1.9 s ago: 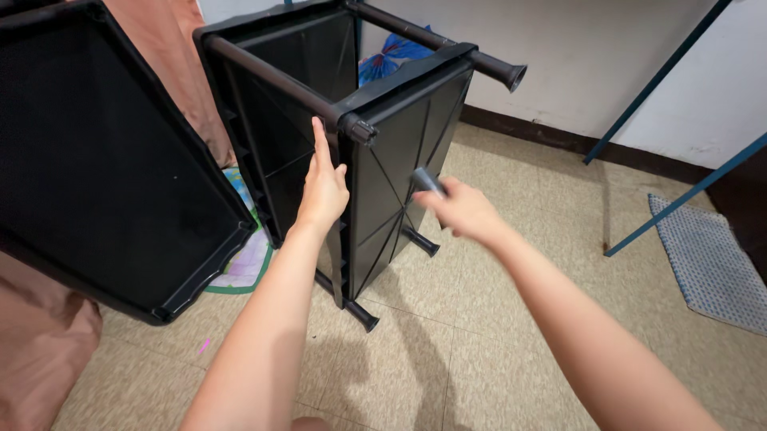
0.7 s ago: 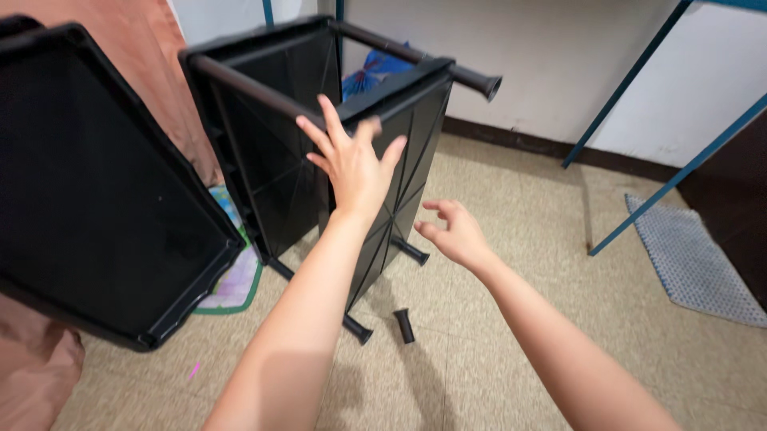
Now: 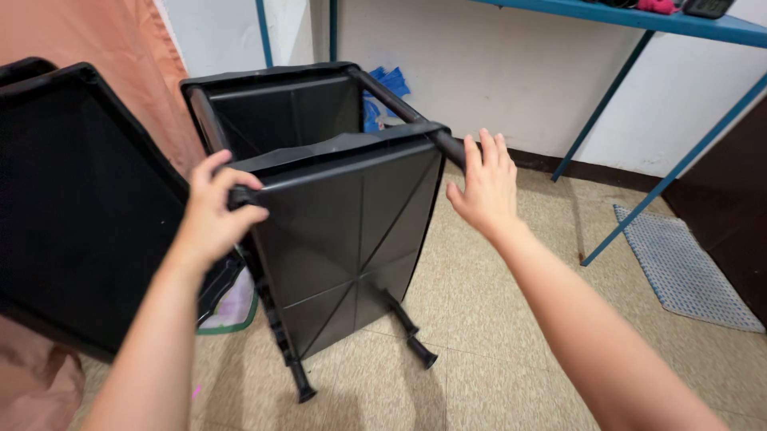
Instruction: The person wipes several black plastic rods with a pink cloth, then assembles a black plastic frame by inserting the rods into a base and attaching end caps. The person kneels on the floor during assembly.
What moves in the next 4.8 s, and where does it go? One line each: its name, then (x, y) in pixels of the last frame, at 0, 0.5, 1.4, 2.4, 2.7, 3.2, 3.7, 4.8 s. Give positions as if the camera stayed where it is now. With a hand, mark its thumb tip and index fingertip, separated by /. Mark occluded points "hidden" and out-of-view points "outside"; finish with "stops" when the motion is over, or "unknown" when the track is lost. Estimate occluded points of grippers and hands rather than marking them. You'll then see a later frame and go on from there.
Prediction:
black plastic two-tier shelf frame: (324, 204) (300, 214) (312, 198) (313, 199) (312, 198) (304, 194) stops
black flared plastic end cap: (453, 148) (441, 190) (464, 178) (466, 181) (466, 178) (453, 161) (468, 179) (485, 179)
left hand: (261, 215)/(254, 188) (373, 221)/(354, 132) (384, 208)/(379, 139) (386, 208)/(382, 137) (387, 207)/(381, 137) (385, 205)/(382, 134) (386, 205)/(382, 133) (382, 201)/(375, 129)
right hand: (453, 183)/(470, 141) (440, 153)/(429, 191) (449, 154)/(451, 178) (452, 196)/(459, 194) (437, 174)/(458, 174) (445, 191)/(472, 168) (445, 174)/(462, 192) (472, 182)/(489, 183)

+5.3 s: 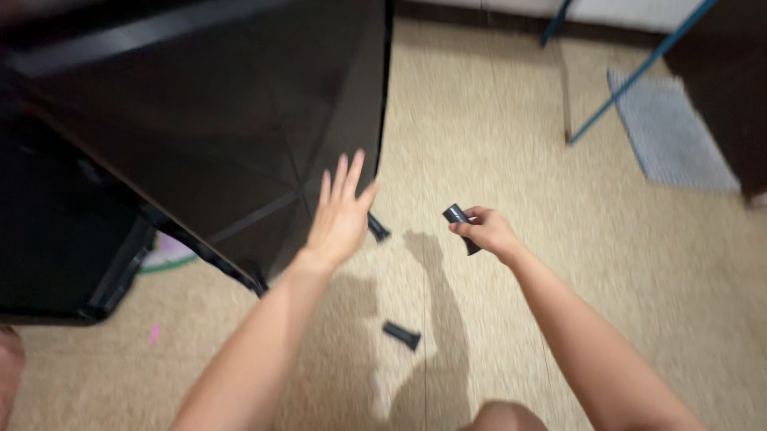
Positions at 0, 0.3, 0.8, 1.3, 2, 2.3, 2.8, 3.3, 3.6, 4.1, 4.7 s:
black plastic two-tier shelf frame: (228, 120) (228, 120) (228, 120) (228, 120) (269, 123) (273, 118) (264, 118) (222, 98) (227, 90) (255, 88) (247, 93)
black flared plastic end cap: (401, 335) (401, 335) (427, 285) (406, 304) stops
black flared plastic end cap: (461, 227) (450, 278) (452, 284) (437, 277) (400, 344) stops
black flared plastic end cap: hidden (286, 298) (286, 298) (286, 298) (286, 298) (298, 353) (366, 313) (352, 231) (347, 197) (381, 186) (383, 179)
black flared plastic end cap: (378, 227) (378, 227) (378, 227) (378, 227) (322, 235) (359, 255) (440, 298) (407, 246) (422, 208) (413, 226) (411, 207)
left hand: (351, 216)/(374, 186) (385, 335)/(388, 333) (422, 314)/(429, 305) (372, 294)/(361, 282) (266, 254)/(235, 233) (281, 201)/(243, 183) (295, 103)/(265, 108) (293, 176)/(274, 177) (283, 178)/(289, 192) (316, 156)/(319, 185) (322, 161)/(323, 179)
right hand: (453, 229)/(462, 221) (442, 281)/(451, 278) (447, 291)/(456, 283) (431, 284)/(441, 261) (335, 264)/(349, 219) (313, 281)/(343, 216) (273, 288)/(327, 236) (319, 272)/(348, 241) (317, 231)/(345, 195) (380, 214)/(403, 200) (345, 177)/(382, 166)

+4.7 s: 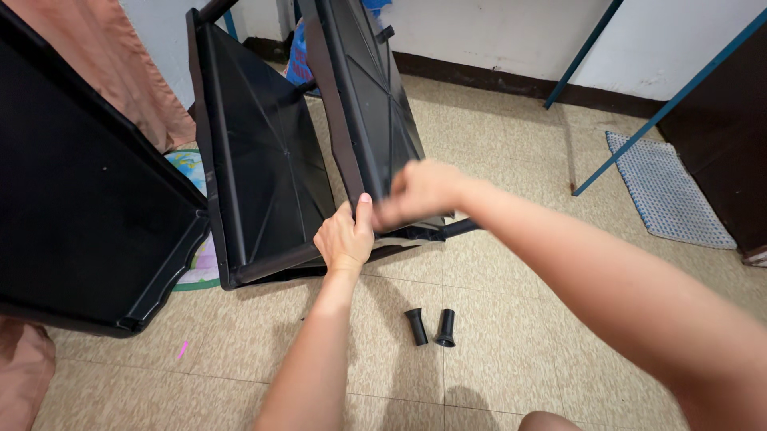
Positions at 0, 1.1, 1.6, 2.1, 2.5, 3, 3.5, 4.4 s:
black plastic two-tier shelf frame: (312, 144) (292, 154) (262, 158) (307, 156) (301, 157) (312, 166) (308, 161) (337, 149)
black flared plastic end cap: (401, 211) (427, 207) (410, 194) (418, 211) (427, 207) (438, 207) (434, 209) (441, 237)
black flared plastic end cap: (460, 227) hidden hidden (479, 214) hidden hidden hidden (465, 261)
left hand: (366, 196)/(361, 210) (371, 200)/(368, 217) (358, 198)/(357, 216) (358, 199)/(358, 216) (374, 197)/(365, 218) (374, 196)/(369, 215) (377, 198)/(368, 215) (392, 208)/(379, 229)
right hand: (388, 209)/(414, 199) (476, 155)/(451, 169) (464, 131)/(429, 148) (454, 153)/(433, 172) (466, 163)/(465, 166) (473, 168)/(459, 176) (487, 172)/(453, 174) (449, 261)/(461, 255)

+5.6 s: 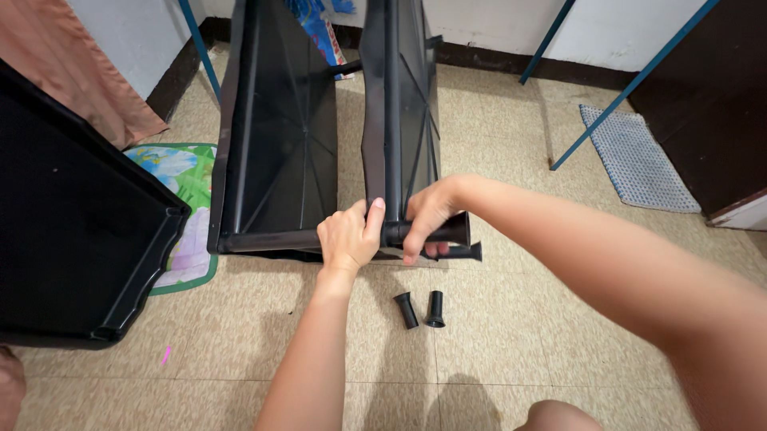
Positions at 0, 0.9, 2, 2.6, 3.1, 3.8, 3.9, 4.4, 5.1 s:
black plastic two-tier shelf frame: (330, 132) (328, 136) (310, 138) (310, 136) (297, 138) (276, 154) (273, 158) (308, 165) (300, 169)
black flared plastic end cap: (436, 230) (420, 230) (400, 219) (398, 215) (400, 212) (434, 255) (430, 264) (413, 384) hidden
black flared plastic end cap: (463, 251) (463, 251) (458, 247) (462, 232) (465, 219) (451, 192) (449, 187) (451, 223) (431, 203)
left hand: (378, 200)/(369, 220) (361, 195)/(361, 216) (352, 194)/(348, 214) (340, 193)/(337, 213) (335, 198)/(337, 212) (288, 185)/(284, 213) (285, 184)/(283, 211) (270, 192)/(270, 211) (149, 223)/(185, 216)
right hand: (417, 264)/(430, 252) (425, 249)/(434, 243) (410, 239)/(416, 211) (402, 208)/(401, 197) (414, 233)/(417, 215) (416, 257)/(432, 242) (413, 267)/(431, 254) (452, 210)/(462, 205) (423, 197)/(437, 191)

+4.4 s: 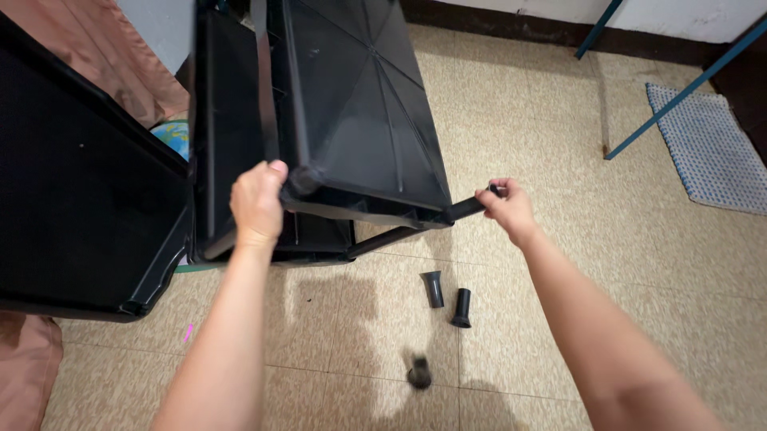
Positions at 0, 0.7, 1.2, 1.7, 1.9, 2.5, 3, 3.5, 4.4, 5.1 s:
black plastic two-tier shelf frame: (321, 132) (312, 137) (293, 136) (300, 131) stops
black flared plastic end cap: (475, 204) (453, 185) (413, 155) (439, 165) (442, 164) (440, 165) stops
left hand: (277, 161)/(278, 181) (156, 188)/(195, 181) (124, 195)/(94, 186) (366, 234)/(361, 167) (363, 232)/(362, 170) stops
right hand: (477, 188)/(490, 183) (446, 174)/(462, 166) (396, 156)/(416, 140) (471, 126)/(442, 148) (468, 123)/(440, 150) (480, 133)/(447, 145) (495, 133)/(451, 129) (431, 115)/(421, 153) (493, 143)/(453, 136) (501, 138)/(466, 124)

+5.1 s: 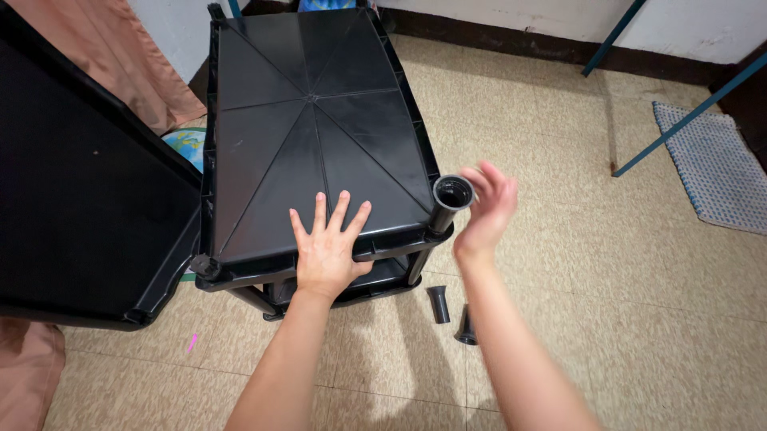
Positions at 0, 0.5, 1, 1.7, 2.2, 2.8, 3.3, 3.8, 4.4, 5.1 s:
black plastic two-tier shelf frame: (318, 156) (322, 149) (324, 156) (325, 154) (332, 158) (359, 257) stops
black flared plastic end cap: hidden hidden hidden hidden hidden outside outside outside outside (459, 373)
black flared plastic end cap: (448, 202) (455, 201) (451, 201) (451, 205) (473, 191) (522, 339) (497, 385) (510, 412) (509, 411) (528, 303)
left hand: (369, 267)/(369, 202) (372, 267)/(372, 202) (371, 270)/(370, 204) (372, 273)/(372, 208) (372, 267)/(368, 201) (411, 318)/(425, 270) outside/(371, 393) outside outside (411, 345)/(388, 335)
right hand: (518, 182)/(482, 164) (454, 155)/(442, 201) (485, 188)/(460, 179) (457, 194)/(470, 177) (504, 120)/(456, 167) (527, 302)/(515, 297) (483, 377)/(482, 346) (498, 404)/(509, 376) (492, 413)/(494, 383) (517, 304)/(514, 292)

